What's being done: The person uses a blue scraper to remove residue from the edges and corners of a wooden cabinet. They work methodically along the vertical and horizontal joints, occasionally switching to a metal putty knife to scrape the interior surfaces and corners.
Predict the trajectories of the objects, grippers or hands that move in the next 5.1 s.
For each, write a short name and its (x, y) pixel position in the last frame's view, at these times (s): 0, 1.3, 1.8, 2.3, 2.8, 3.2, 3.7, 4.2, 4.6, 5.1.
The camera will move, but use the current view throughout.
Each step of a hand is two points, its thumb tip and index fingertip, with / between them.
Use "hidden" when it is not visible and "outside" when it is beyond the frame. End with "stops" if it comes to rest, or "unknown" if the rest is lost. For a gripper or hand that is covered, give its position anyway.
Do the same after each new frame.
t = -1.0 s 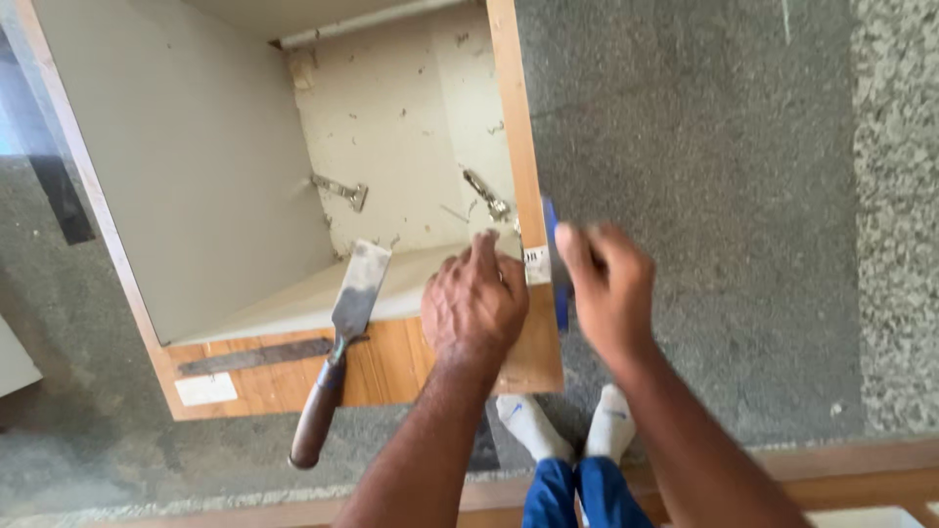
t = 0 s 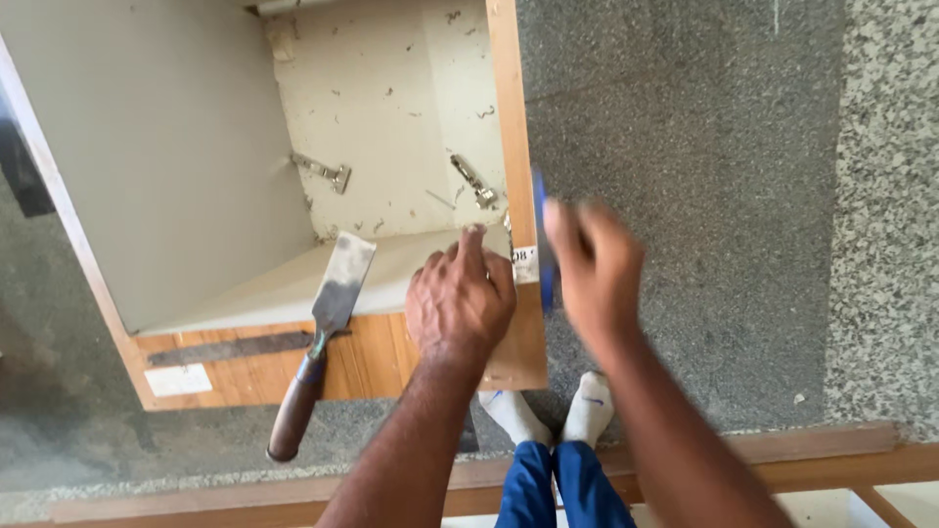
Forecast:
blue scraper with red and black handle: (547, 243) (567, 388) (561, 415) (566, 408) (553, 316) (560, 345) (561, 344) (557, 337) (558, 390) (561, 427)
right hand: (562, 231)/(576, 268) (563, 353)/(566, 366) (566, 385)/(565, 395) (571, 376)/(574, 392) (563, 304)/(580, 337) (544, 358)/(567, 323) (537, 359)/(582, 313) (543, 341)/(560, 309) (559, 388)/(558, 357) (562, 377)/(564, 366)

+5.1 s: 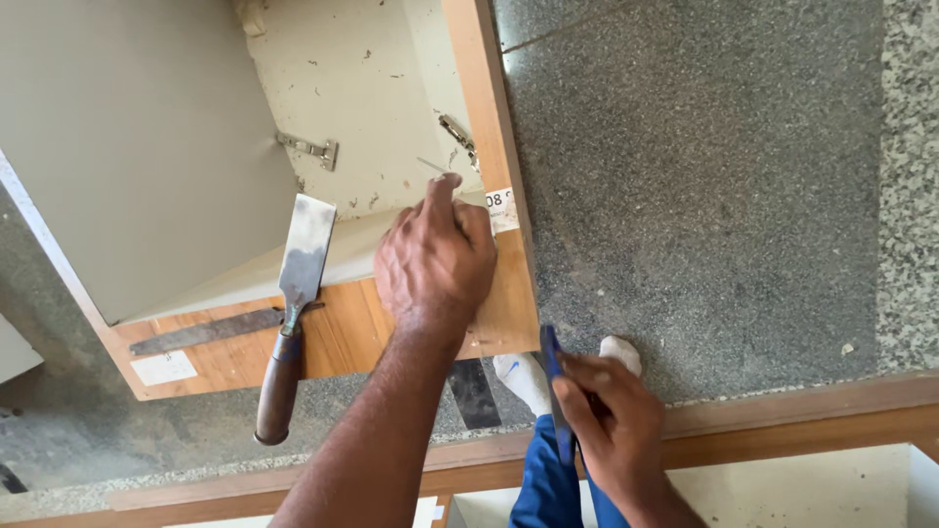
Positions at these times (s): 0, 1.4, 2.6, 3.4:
blue scraper with red and black handle: (559, 393) (547, 278) (572, 193) (560, 367)
left hand: (461, 203)/(450, 181) (465, 199)/(455, 173) (469, 204)/(452, 170) (472, 180)/(452, 158)
right hand: (557, 338)/(560, 327) (554, 269)/(557, 275) (575, 160)/(570, 176) (566, 360)/(563, 349)

